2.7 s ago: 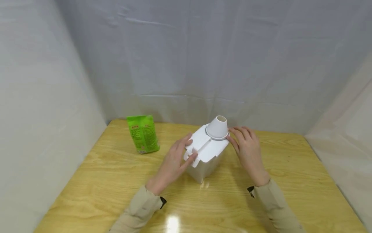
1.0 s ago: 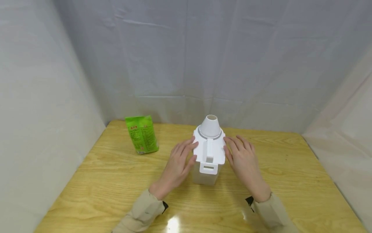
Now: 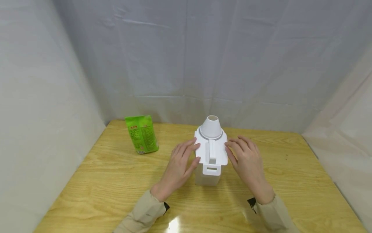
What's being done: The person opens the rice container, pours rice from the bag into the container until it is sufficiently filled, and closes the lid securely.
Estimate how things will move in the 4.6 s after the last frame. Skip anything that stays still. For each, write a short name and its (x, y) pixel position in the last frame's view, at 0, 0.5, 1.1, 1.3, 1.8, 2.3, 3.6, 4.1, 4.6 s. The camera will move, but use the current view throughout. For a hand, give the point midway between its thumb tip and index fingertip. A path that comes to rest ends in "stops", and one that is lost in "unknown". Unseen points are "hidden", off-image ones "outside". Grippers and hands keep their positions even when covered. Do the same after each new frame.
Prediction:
left hand: (195, 150) (195, 150) (192, 146) (189, 142) (184, 139) (187, 141) (189, 140) stops
right hand: (220, 145) (204, 146) stops

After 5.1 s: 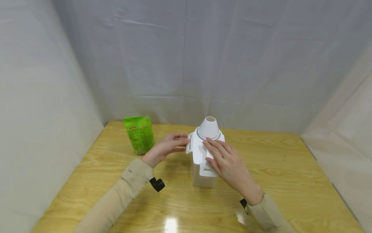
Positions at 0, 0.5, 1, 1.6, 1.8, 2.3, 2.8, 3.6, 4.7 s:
left hand: (184, 138) (186, 136) (195, 146) (197, 150) stops
right hand: (200, 149) (201, 149) (201, 149) (201, 149) (201, 149) (203, 150) (223, 140) (221, 145) (217, 144)

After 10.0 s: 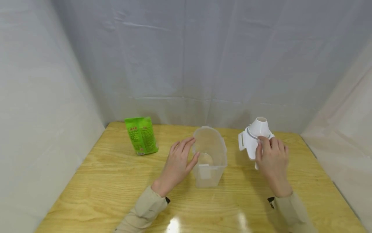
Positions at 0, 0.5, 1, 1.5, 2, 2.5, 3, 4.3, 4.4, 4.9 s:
white lid with cone-shaped cup: (257, 140) (254, 147) (251, 151) (251, 153) (250, 154) (253, 154) stops
right hand: (253, 140) (251, 145) (250, 149) (248, 151) (246, 153) (237, 145) (218, 150) (210, 157) (210, 158) (209, 160)

